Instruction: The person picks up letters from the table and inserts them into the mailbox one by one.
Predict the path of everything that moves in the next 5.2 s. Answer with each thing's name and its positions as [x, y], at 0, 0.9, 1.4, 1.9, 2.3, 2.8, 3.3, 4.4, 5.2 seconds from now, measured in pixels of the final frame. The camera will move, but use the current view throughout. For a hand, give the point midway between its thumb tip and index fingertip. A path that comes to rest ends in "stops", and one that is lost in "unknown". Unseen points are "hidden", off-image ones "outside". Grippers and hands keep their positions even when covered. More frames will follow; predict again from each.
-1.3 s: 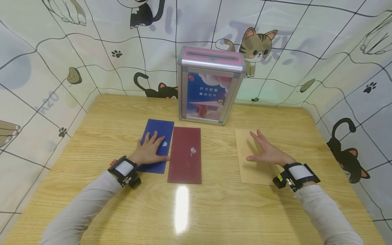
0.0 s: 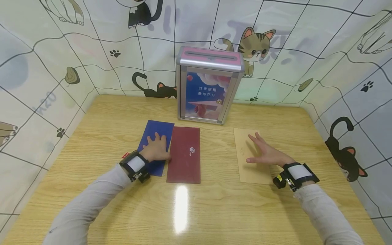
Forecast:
blue envelope: [154, 147] [148, 144] [147, 133] [154, 123] [153, 125] [158, 130] [168, 134] [193, 140] [200, 142]
left hand: [170, 147] [164, 142] [160, 128] [158, 124] [154, 120] [158, 120] [167, 125] [187, 133] [194, 137]

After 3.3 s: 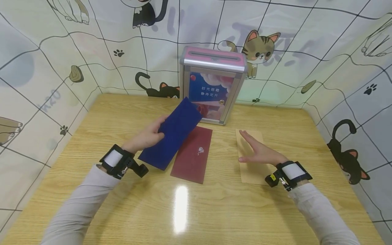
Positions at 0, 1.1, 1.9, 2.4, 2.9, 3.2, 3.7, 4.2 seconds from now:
blue envelope: [171, 134] [196, 140] [203, 142] [206, 140] [207, 135] [208, 133] [207, 133] [208, 129]
left hand: [169, 124] [190, 133] [196, 137] [198, 137] [198, 133] [200, 133] [200, 137] [200, 132]
right hand: [242, 144] [225, 141] [219, 132] [221, 130] [221, 127] [221, 126] [220, 128] [221, 123]

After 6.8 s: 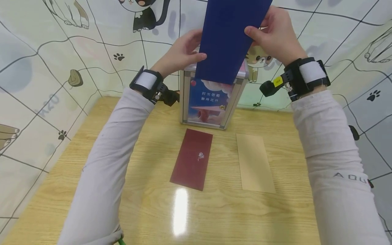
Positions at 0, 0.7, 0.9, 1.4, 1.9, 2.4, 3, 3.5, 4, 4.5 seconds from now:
blue envelope: [229, 35] [230, 16] [230, 16] [229, 16] [229, 26] [223, 45] [218, 55] hidden hidden hidden
left hand: [209, 44] [196, 57] [197, 60] [196, 61] [195, 61] [195, 61] [195, 59] [188, 65] [185, 73] [179, 85]
right hand: [248, 22] outside outside [250, 0] [242, 20] [235, 39] [231, 51] [238, 52] [247, 61] [253, 85]

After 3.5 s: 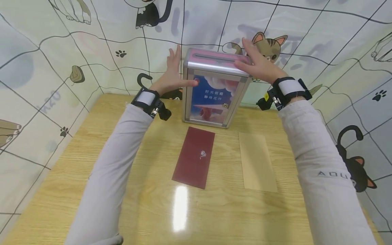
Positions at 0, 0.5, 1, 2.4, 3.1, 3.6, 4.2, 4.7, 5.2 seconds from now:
left hand: [191, 63] [188, 71] [181, 84] [187, 120] [188, 131] [188, 138] [192, 145] stops
right hand: [243, 50] [251, 59] [257, 84] unknown

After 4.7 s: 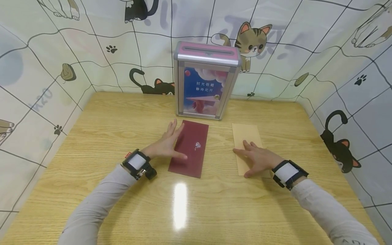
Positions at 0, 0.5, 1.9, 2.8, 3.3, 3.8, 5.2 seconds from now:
tan envelope: [250, 149] [250, 149] [251, 148] [251, 147] [251, 147] [249, 143] [220, 134]
left hand: [188, 139] [188, 139] [188, 137] [189, 137] [188, 136] [186, 133] [192, 125]
right hand: [242, 163] [241, 163] [245, 156] [243, 153] [245, 150] [249, 143] [226, 136]

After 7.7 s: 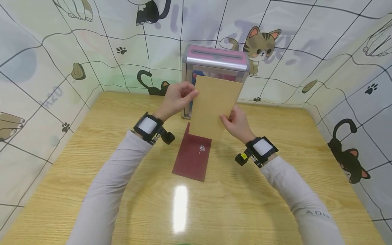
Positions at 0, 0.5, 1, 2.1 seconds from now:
tan envelope: [213, 109] [213, 91] [215, 64] [214, 23]
left hand: [199, 93] [197, 74] [198, 44] outside
right hand: [224, 112] [224, 94] [226, 66] [232, 38]

